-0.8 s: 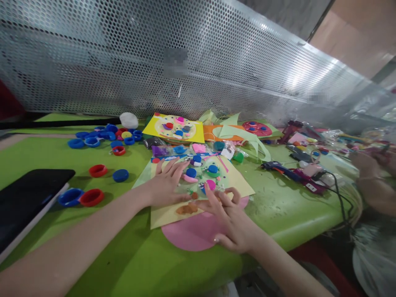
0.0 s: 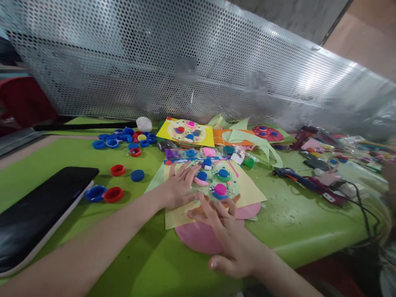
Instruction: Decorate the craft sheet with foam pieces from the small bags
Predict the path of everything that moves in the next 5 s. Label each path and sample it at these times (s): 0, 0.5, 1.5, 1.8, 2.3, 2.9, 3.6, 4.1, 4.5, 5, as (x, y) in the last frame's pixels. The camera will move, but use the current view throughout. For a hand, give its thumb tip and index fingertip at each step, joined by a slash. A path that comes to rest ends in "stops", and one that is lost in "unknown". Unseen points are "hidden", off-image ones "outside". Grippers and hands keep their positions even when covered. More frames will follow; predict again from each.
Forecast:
left hand: (202, 192)/(199, 167) (200, 187)/(203, 182) (196, 180)/(199, 167) (182, 205)/(201, 175) (193, 196)/(203, 181) (195, 175)/(189, 162) (195, 176)/(191, 167) stops
right hand: (206, 274)/(197, 199) (203, 266)/(193, 206) (197, 248)/(199, 198) (196, 241)/(211, 188) (223, 228)/(223, 185) (223, 239)/(216, 197) (217, 241)/(205, 206) (220, 240)/(222, 199) (188, 268)/(201, 202) (207, 243)/(216, 198)

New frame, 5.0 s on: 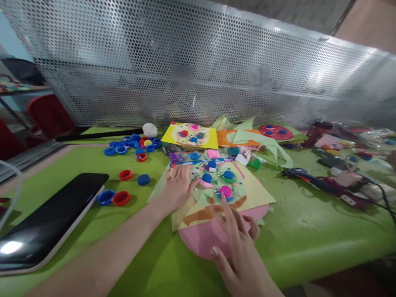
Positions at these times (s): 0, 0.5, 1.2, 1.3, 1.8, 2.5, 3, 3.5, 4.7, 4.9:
small bag of white foam clay: (243, 158) (243, 158) (243, 158) (243, 158) (243, 158) (243, 158) (243, 158) (243, 158) (243, 158) (251, 151)
left hand: (196, 179)/(192, 169) (196, 179)/(191, 168) (195, 179)/(189, 168) (195, 178)/(190, 169) (196, 179)/(193, 170) (196, 178)/(192, 169) (195, 178)/(191, 169) (196, 178)/(192, 169) (176, 170)/(180, 164) (169, 168)/(170, 159)
right hand: (209, 247)/(217, 201) (192, 270)/(204, 207) (199, 258)/(201, 212) (194, 264)/(199, 214) (220, 240)/(221, 195) (241, 233)/(226, 192) (225, 244)/(213, 201) (219, 241)/(210, 198) (240, 163)/(240, 154) (245, 156)/(247, 147)

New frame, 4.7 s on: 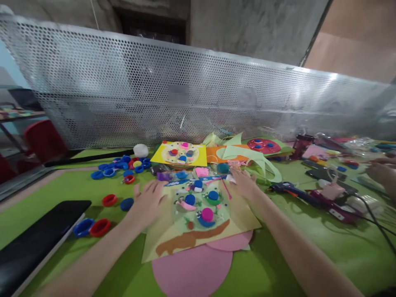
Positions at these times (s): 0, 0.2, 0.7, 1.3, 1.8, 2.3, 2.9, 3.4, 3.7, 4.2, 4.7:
small clear bag of brown foam clay: hidden hidden hidden hidden (208, 181) (209, 199) (201, 197) (201, 197) (205, 196) (213, 191) (211, 198)
small bag of white foam clay: (231, 177) (237, 169) (237, 186) stops
left hand: (163, 192)/(167, 185) (156, 190)/(158, 180) (157, 192)/(158, 184) (161, 192)/(162, 187) (188, 200)/(189, 196) (203, 204)/(199, 213) (205, 204)/(194, 218) (194, 195)/(185, 208) (190, 194)/(187, 194) (198, 199)/(183, 165) (202, 204)/(172, 167)
right hand: (230, 180)/(229, 171) (234, 173)/(235, 164) (239, 168)/(241, 160) (231, 173)/(232, 168) (218, 173)/(207, 171) (203, 205)/(214, 208) (206, 200)/(212, 211) (211, 192)/(216, 198) (206, 202)/(200, 187) (209, 200)/(208, 191) (208, 207)/(207, 198)

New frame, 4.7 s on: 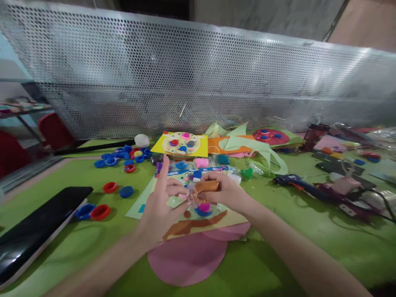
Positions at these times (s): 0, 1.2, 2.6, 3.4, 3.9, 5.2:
small clear bag of brown foam clay: (205, 188) (208, 181) (222, 162) (208, 217) (211, 211) hidden
left hand: (195, 195)/(165, 155) (190, 191)/(173, 152) (173, 166)/(175, 157) (200, 208)/(186, 223) (198, 202)/(198, 205) (194, 191)/(192, 198)
right hand: (202, 197)/(201, 189) (202, 194)/(203, 179) (224, 156)/(222, 157) (196, 199)/(207, 212) (207, 191)/(210, 205) (192, 202)/(186, 187)

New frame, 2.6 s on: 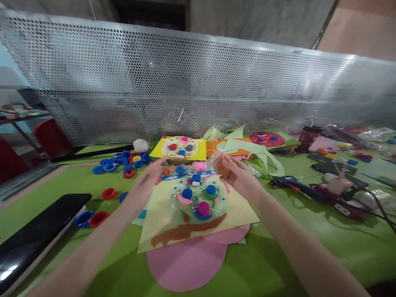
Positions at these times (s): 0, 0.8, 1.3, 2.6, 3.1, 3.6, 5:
small clear bag of brown foam clay: (221, 165) (208, 220) (211, 214) hidden hidden hidden hidden
small piece of brown foam clay: hidden hidden hidden (192, 203) (197, 198) (202, 207) (212, 225)
left hand: (172, 171)/(175, 161) (200, 211)/(186, 227) (198, 206)/(197, 209) (193, 195)/(192, 202) (196, 200)/(196, 207) (201, 210)/(191, 175) (213, 224)/(216, 227)
right hand: (222, 160)/(221, 160) (196, 202)/(207, 216) (206, 194)/(210, 209) (192, 205)/(186, 191) (206, 196)/(195, 191) (204, 210)/(200, 200) (216, 224)/(208, 206)

